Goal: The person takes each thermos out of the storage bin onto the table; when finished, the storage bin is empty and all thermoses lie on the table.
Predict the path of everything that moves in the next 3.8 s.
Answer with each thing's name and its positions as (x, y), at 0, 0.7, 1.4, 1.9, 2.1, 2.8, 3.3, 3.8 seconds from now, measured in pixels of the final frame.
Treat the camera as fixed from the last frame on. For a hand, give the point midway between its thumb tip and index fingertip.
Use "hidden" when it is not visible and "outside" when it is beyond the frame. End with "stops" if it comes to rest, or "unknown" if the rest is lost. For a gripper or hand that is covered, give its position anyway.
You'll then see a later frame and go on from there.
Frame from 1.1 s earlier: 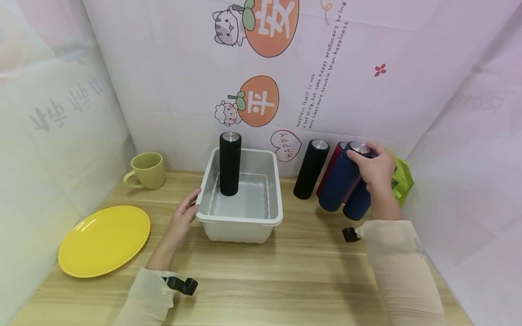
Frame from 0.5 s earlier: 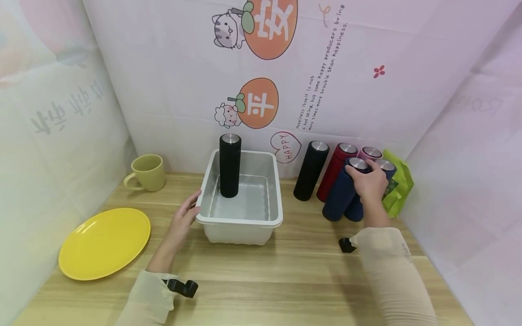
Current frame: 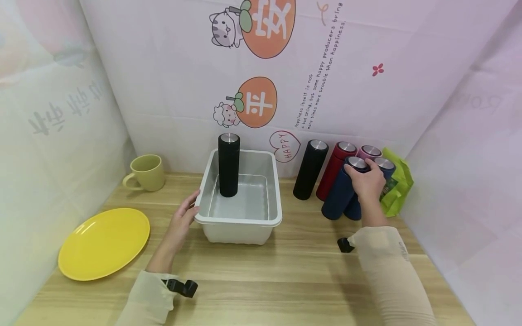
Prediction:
right hand: (363, 160) (362, 144) (301, 114) (266, 125) (257, 130) (235, 138) (234, 138) (240, 128)

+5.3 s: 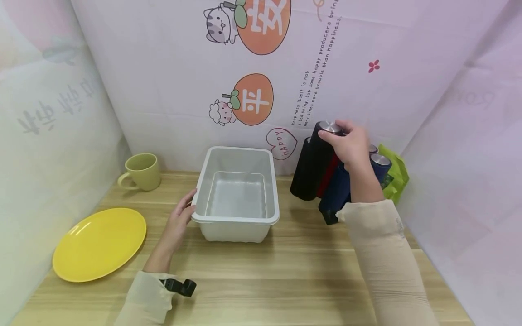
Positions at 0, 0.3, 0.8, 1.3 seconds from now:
black thermos: (315, 161) (317, 172) (316, 182) (315, 183)
right hand: (334, 124) (333, 140) (331, 151) (330, 154)

